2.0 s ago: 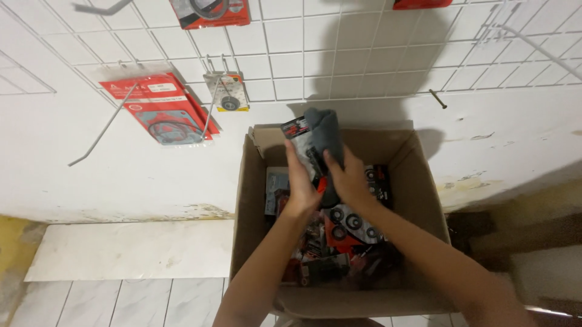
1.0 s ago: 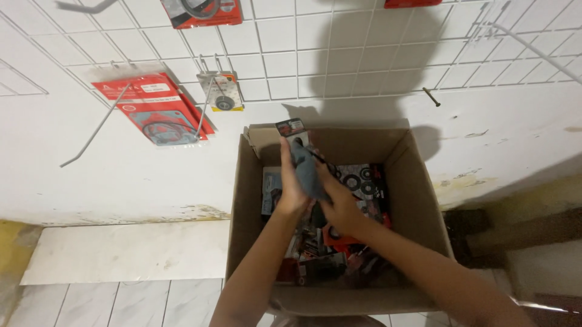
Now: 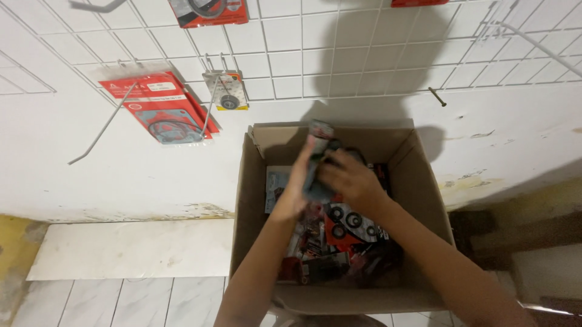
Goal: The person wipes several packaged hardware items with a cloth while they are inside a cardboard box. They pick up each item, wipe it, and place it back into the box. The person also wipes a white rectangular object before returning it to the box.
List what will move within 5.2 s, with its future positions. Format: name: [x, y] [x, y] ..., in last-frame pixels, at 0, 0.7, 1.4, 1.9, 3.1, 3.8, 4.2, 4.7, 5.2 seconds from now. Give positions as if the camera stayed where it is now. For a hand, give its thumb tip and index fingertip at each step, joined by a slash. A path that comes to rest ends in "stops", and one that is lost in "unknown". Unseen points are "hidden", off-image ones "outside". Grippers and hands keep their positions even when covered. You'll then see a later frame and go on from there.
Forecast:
red and white blister pack of springs: [316, 150] [315, 159] [325, 164] [307, 160] [306, 150] [295, 153] [300, 156] [325, 164] [327, 165]
dark grey cloth: [320, 178] [350, 168] [358, 176] [343, 180] [330, 176] [330, 168] [337, 171] [336, 151] [339, 152]
left hand: [312, 140]/[333, 144] [326, 152]/[307, 142] [339, 183]/[346, 168] [319, 149]/[329, 140] [280, 144]/[322, 147] [259, 144]/[294, 133] [266, 145]/[301, 136] [312, 147]/[337, 153] [316, 138]/[329, 144]
right hand: [332, 174]/[319, 170] [352, 143]/[362, 134] [350, 146]/[359, 139] [346, 166]/[344, 157] [320, 202]/[306, 186] [346, 178]/[330, 165] [354, 177]/[340, 161] [345, 167]/[331, 159] [355, 172]/[333, 158]

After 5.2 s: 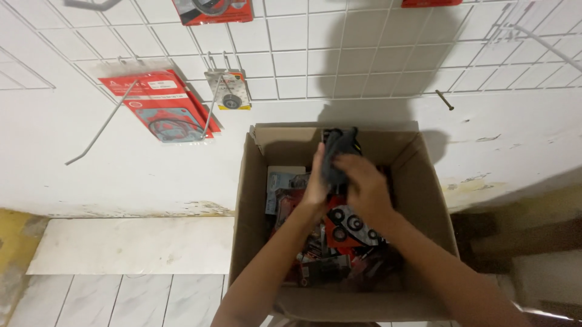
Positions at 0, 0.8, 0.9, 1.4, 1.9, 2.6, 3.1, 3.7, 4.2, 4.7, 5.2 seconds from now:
red and white blister pack of springs: [327, 166] [325, 165] [332, 163] [341, 172] [328, 163] [295, 150] [316, 152] [331, 154] [338, 162] stops
dark grey cloth: [339, 153] [339, 150] [350, 145] [360, 145] [356, 131] [341, 171] [347, 173] [341, 176] [339, 180] [315, 200] [334, 176]
left hand: [317, 139]/[330, 144] [321, 139]/[323, 143] [323, 139]/[324, 143] [329, 147]/[336, 148] [307, 119]/[314, 132] [269, 139]/[287, 137] [296, 140]/[281, 135] [324, 163]/[326, 144] [325, 164]/[332, 150] [324, 162]/[341, 153] [328, 169]/[334, 155]
right hand: [355, 173]/[334, 159] [347, 172]/[328, 154] [360, 164]/[347, 147] [355, 167]/[341, 143] [361, 156]/[343, 139] [354, 172]/[334, 172] [337, 178]/[342, 151] [339, 164]/[342, 152] [354, 173]/[342, 162] [324, 205]/[308, 200] [334, 179]/[326, 174]

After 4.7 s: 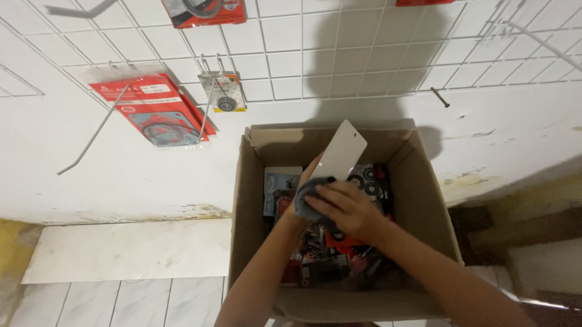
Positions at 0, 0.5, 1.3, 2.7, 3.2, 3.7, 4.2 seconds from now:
red and white blister pack of springs: [334, 162] [337, 162] [324, 155] [335, 165] stops
dark grey cloth: [315, 198] [333, 174] [320, 190] [346, 152] [359, 148] [364, 149] [359, 151]
left hand: [323, 159]/[339, 150] [327, 167]/[333, 153] [323, 166]/[330, 157] [319, 164]/[333, 157] [332, 174]/[337, 156] [332, 178]/[337, 162] [328, 176]/[334, 161]
right hand: [324, 202]/[308, 198] [334, 177]/[325, 171] [330, 186]/[314, 192] [356, 153]/[343, 142] [373, 145]/[359, 131] [377, 144]/[362, 134] [376, 146]/[356, 140]

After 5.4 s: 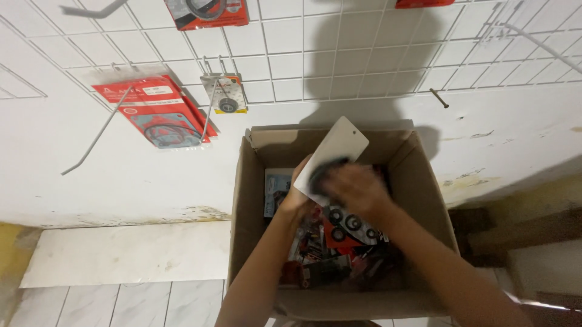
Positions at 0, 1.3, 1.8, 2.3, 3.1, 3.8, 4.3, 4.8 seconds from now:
red and white blister pack of springs: [331, 160] [339, 166] [324, 162] [329, 164] [338, 164] [344, 173] [343, 171] [327, 167]
dark grey cloth: [328, 176] [323, 184] [325, 179] [347, 157] [318, 192] [348, 160] [333, 174] [357, 161]
left hand: [321, 170]/[329, 160] [331, 174]/[340, 159] [329, 169]/[339, 154] [333, 174]/[343, 158] [331, 173]/[340, 157] [338, 175]/[346, 160] [334, 176]/[342, 160] [317, 171]/[326, 155]
right hand: [339, 186]/[322, 181] [331, 190]/[317, 191] [331, 189]/[320, 185] [352, 176]/[345, 155] [329, 208]/[314, 196] [354, 165]/[348, 159] [339, 184]/[327, 178] [370, 156]/[351, 151]

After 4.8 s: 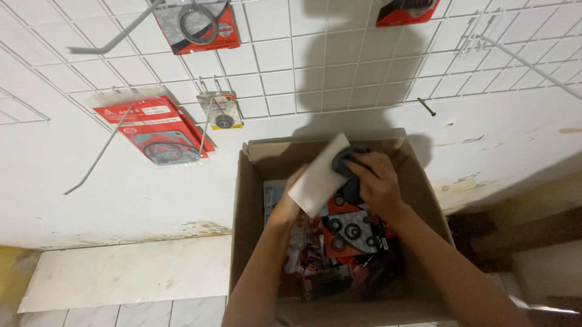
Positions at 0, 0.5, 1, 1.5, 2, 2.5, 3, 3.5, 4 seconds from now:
red and white blister pack of springs: [323, 176] [334, 185] [320, 170] [327, 174] [341, 189] [339, 180] [320, 169] [307, 155] [292, 160]
dark grey cloth: [350, 169] [351, 161] [337, 169] [347, 164] [351, 163] [347, 173] [328, 190] [330, 197] [351, 180]
left hand: [313, 180]/[321, 164] [319, 185]/[327, 169] [316, 180]/[323, 164] [320, 182]/[327, 166] [335, 179]/[348, 173] [338, 177]/[340, 165] [313, 163]/[318, 154] [315, 157]/[292, 147] [275, 147]/[294, 140]
right hand: [363, 164]/[344, 160] [369, 157]/[349, 151] [345, 176]/[334, 172] [362, 160]/[343, 154] [365, 162]/[350, 152] [358, 175]/[346, 161] [322, 194]/[325, 172] [320, 190]/[330, 167] [349, 162]/[353, 148]

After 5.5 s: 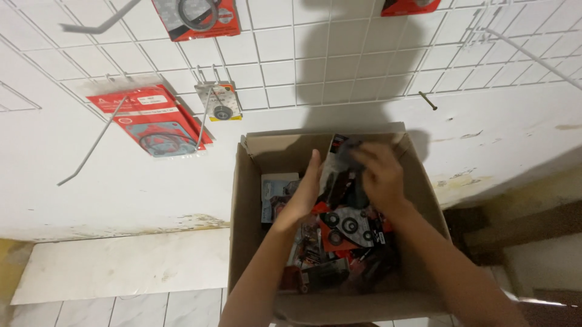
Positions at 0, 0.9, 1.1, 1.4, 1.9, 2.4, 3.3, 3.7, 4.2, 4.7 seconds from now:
red and white blister pack of springs: [338, 174] [336, 167] [337, 180] [334, 179] [324, 169] [305, 158] [338, 172] [303, 156] [328, 163] [401, 135]
dark grey cloth: [356, 165] [337, 181] [361, 164] [363, 173] [346, 189] [334, 184] [354, 183] [339, 214] [356, 230] [356, 230]
left hand: [316, 142]/[320, 149] [328, 140]/[329, 149] [328, 151]/[327, 156] [312, 149]/[317, 157] [314, 149]/[340, 158] [267, 141]/[314, 130] [325, 138]/[323, 148] [269, 131]/[308, 134] [330, 148]/[322, 134] [384, 135]/[390, 122]
right hand: [371, 159]/[353, 150] [331, 197]/[324, 187] [366, 150]/[352, 147] [379, 155]/[364, 145] [311, 216]/[306, 211] [324, 205]/[313, 199] [360, 157]/[346, 150] [341, 199]/[330, 185] [366, 138]/[345, 145] [427, 131]/[426, 116]

